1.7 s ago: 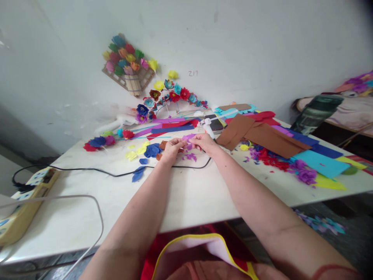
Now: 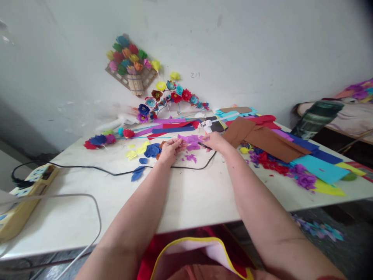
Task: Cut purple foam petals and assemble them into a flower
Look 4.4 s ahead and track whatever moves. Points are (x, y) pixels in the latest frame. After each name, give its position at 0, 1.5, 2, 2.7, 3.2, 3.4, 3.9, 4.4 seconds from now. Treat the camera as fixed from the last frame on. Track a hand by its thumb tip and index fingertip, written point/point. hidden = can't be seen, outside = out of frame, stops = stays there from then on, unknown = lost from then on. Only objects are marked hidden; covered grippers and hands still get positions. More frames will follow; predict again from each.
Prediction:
black-handled scissors: (203, 145) (192, 146) stops
right hand: (199, 145)/(199, 142) (185, 148)/(190, 151) stops

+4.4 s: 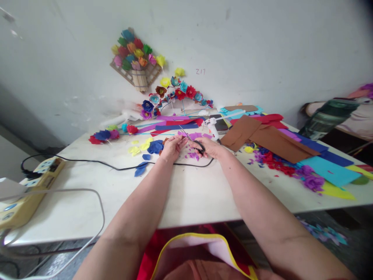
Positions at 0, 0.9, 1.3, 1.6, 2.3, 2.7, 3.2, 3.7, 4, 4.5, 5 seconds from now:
right hand: (186, 145)/(193, 147) (187, 145)/(194, 148) (187, 141)/(192, 148) (187, 141)/(192, 148) (189, 142)/(192, 150) (191, 143)/(193, 150) (193, 144)/(195, 149) (190, 143)/(193, 149) (189, 146)/(194, 149) (189, 147)/(194, 150) (194, 147)/(197, 151)

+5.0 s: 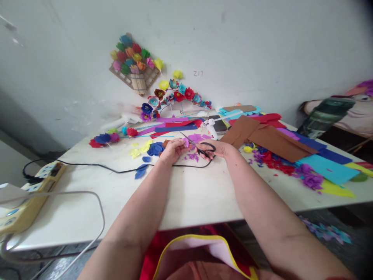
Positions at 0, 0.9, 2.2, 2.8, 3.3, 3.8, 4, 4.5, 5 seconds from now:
black-handled scissors: (198, 147) (198, 146) (198, 135) (197, 135) (198, 142) (196, 144) stops
left hand: (185, 142)/(183, 143) (186, 142)/(184, 143) (191, 146)/(187, 147) (190, 143)/(186, 144) (186, 139)/(183, 141) (184, 139)/(181, 140) stops
right hand: (193, 148)/(196, 152) (194, 151)/(200, 153) (191, 143)/(195, 138) (189, 139)/(193, 136) (192, 141)/(198, 147) (190, 145)/(195, 150) (188, 147)/(194, 150) stops

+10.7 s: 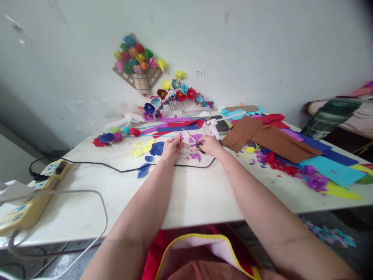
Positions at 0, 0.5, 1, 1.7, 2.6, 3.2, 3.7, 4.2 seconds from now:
black-handled scissors: (196, 142) (200, 143) (200, 150) stops
purple foam petal piece: (181, 138) (184, 137) (188, 139) (191, 140) stops
left hand: (183, 134)/(180, 138) (185, 136)/(183, 138) (188, 138)/(187, 140) (191, 140)/(189, 141) (193, 141)/(190, 142) (192, 141)/(189, 138) (195, 143)/(192, 140) (193, 144)/(190, 139)

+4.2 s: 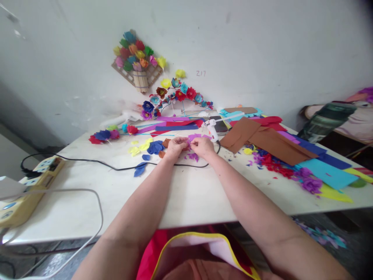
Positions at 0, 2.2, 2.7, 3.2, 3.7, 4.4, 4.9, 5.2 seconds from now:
purple foam petal piece: (190, 141) (173, 135) (168, 141) hidden hidden hidden hidden hidden
small purple foam piece: hidden (175, 143) (175, 143) (175, 143) (179, 142) (187, 136) (189, 140) (191, 140)
left hand: (191, 144)/(188, 139) (172, 133)/(172, 137) (171, 143)/(170, 141) (177, 143)/(181, 137) (180, 144)/(183, 138) (186, 135)/(183, 138) (188, 140)/(184, 144) (190, 142)/(186, 146)
right hand: (192, 145)/(190, 146) (196, 137)/(196, 139) (204, 141)/(198, 139) (195, 143)/(192, 143) (194, 141)/(192, 139) (197, 131)/(192, 138) (191, 137)/(193, 139) (190, 142)/(193, 142)

